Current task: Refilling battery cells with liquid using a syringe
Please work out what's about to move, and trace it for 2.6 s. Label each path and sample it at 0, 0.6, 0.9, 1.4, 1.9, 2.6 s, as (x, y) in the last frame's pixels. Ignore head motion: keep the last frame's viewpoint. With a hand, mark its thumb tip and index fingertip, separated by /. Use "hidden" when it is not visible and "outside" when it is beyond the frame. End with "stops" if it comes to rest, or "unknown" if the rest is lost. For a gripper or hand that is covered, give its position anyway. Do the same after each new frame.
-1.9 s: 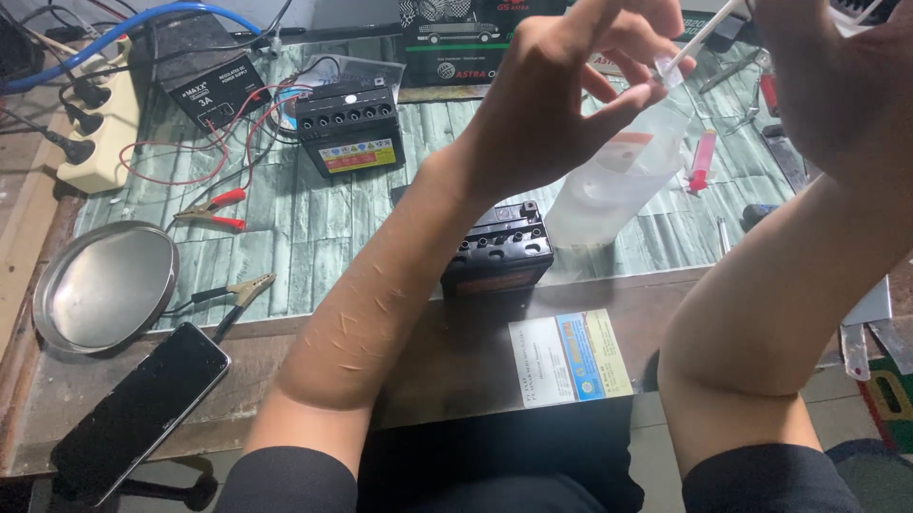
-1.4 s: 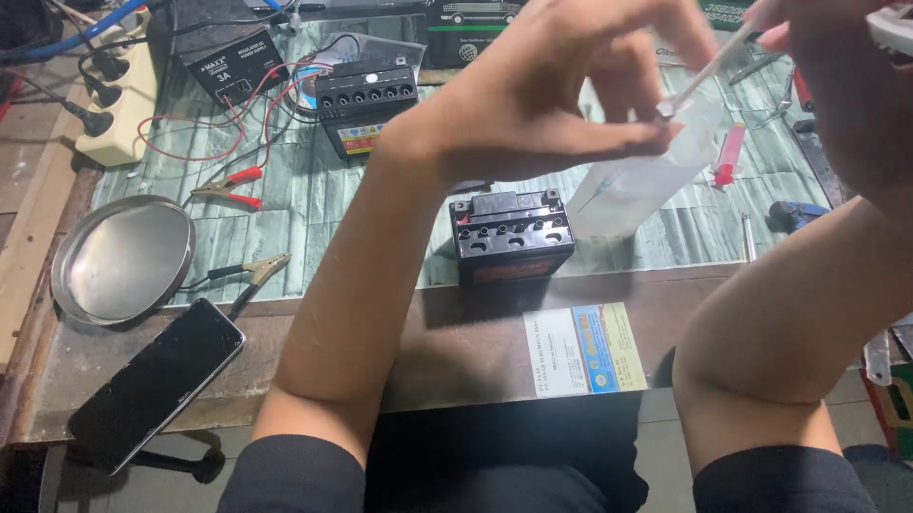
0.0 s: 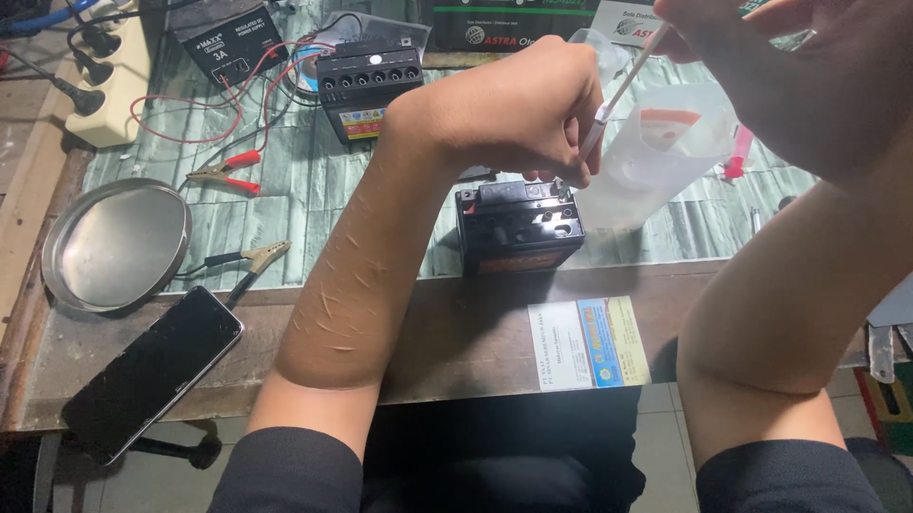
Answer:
thin clear plastic syringe: (596, 127) (599, 134) (589, 137) (578, 158) (572, 156) (570, 157)
left hand: (565, 178)/(567, 178) (596, 176)/(553, 159) (603, 171)/(558, 145) (561, 156)/(562, 144) (551, 167)/(561, 151) (550, 181)/(564, 151)
right hand: outside (643, 33)/(661, 44) (644, 20)/(651, 31) (608, 63)/(641, 57) (606, 81)/(649, 60) (594, 88)/(623, 82)

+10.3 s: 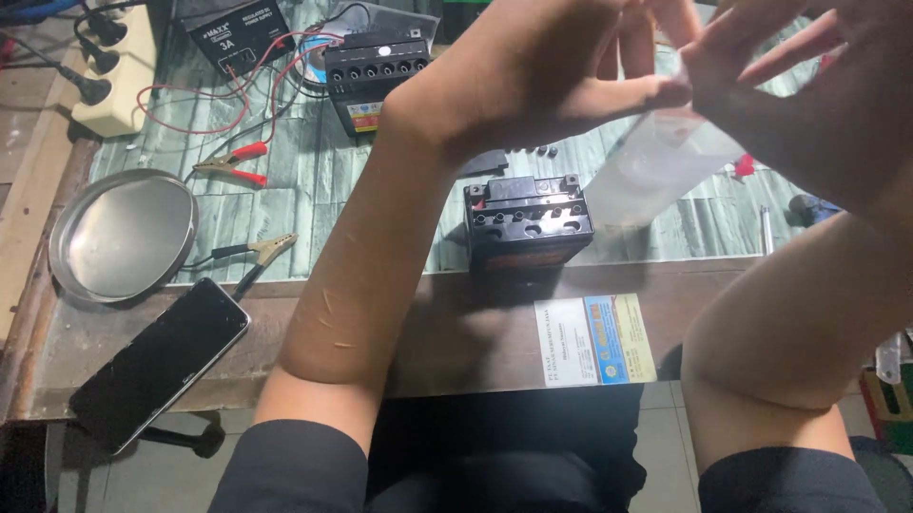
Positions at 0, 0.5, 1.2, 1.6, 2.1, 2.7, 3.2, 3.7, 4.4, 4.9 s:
thin clear plastic syringe: (651, 114) (742, 68) (709, 94) (698, 101) (710, 93) (714, 43) (555, 115) (532, 137) (508, 137) (501, 153)
left hand: (672, 95)/(659, 60) (757, 63)/(726, 40) (739, 106)/(708, 76) (726, 112)/(704, 81) (735, 113)/(717, 74) (748, 65)/(722, 19) (567, 117)/(530, 57) (536, 178)/(532, 169) (515, 181)/(513, 168) (512, 191)/(512, 183)
right hand: (683, 54)/(709, 51) (780, 30)/(807, 20) (753, 61)/(752, 66) (758, 20)/(781, 15) outside outside (562, 74)/(612, 27) (537, 107)/(554, 37) (507, 122)/outside (487, 132)/outside

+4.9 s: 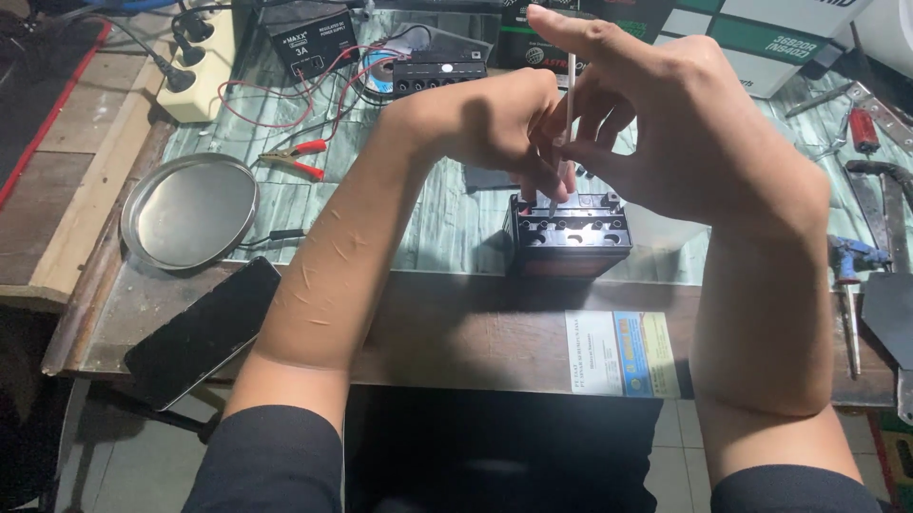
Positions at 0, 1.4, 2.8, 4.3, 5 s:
thin clear plastic syringe: (565, 165) (567, 170) (801, 117) (728, 138) (724, 129)
left hand: (568, 201)/(566, 195) (543, 208)/(554, 201) (735, 108)/(712, 81) (787, 118)/(745, 117) (774, 117)/(742, 111)
right hand: (555, 146)/(532, 18) (572, 154)/(539, 155) (826, 68)/(833, 56) (734, 95)/(767, 90) (748, 73)/(792, 93)

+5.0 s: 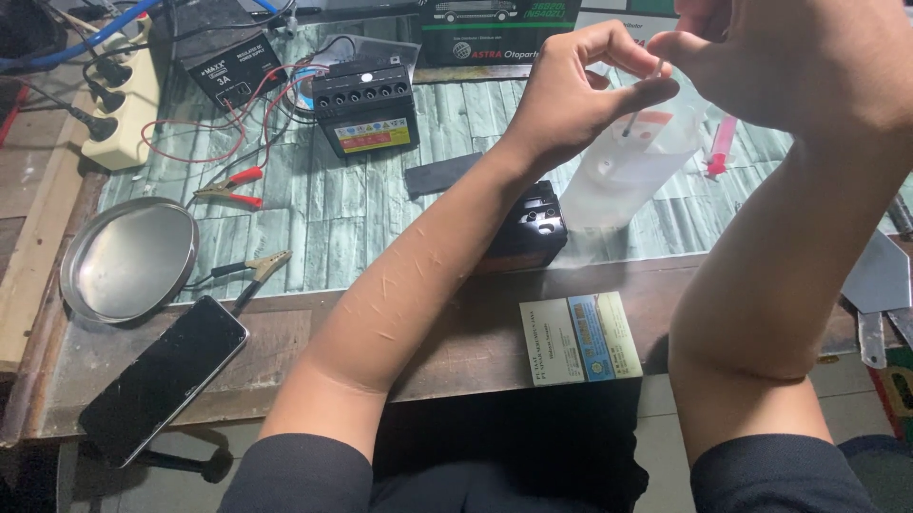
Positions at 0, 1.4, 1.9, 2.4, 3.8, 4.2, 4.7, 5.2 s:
thin clear plastic syringe: (643, 100) (647, 98) (652, 88) (616, 32) (567, 127) (566, 134) (565, 132) (578, 115)
left hand: (676, 84)/(652, 80) (676, 93)/(654, 86) (677, 100)/(678, 53) outside (590, 123)/outside (591, 134)/(614, 19) (585, 130)/(574, 93) (611, 86)/(608, 52)

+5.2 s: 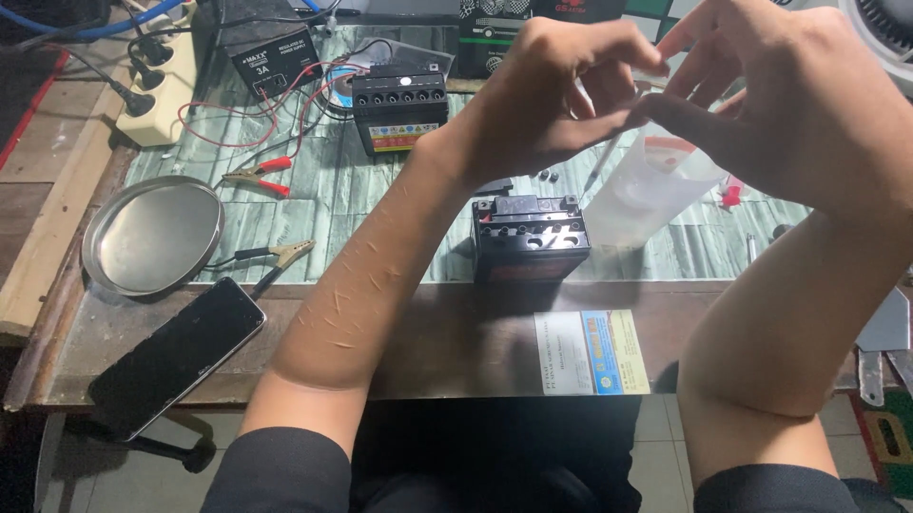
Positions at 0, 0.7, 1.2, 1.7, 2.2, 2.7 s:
thin clear plastic syringe: (615, 138) (681, 114) (671, 122) (676, 131) (682, 120) (679, 113)
left hand: (652, 114)/(655, 82) (710, 97)/(699, 84) (687, 105)/(693, 81) (701, 112)/(677, 105) (688, 114)/(682, 80) (683, 109)/(664, 109)
right hand: (647, 116)/(677, 54) (707, 66)/(742, 81) (726, 92)/(702, 113) (687, 85)/(723, 107) (694, 85)/(685, 94) (698, 99)/(706, 84)

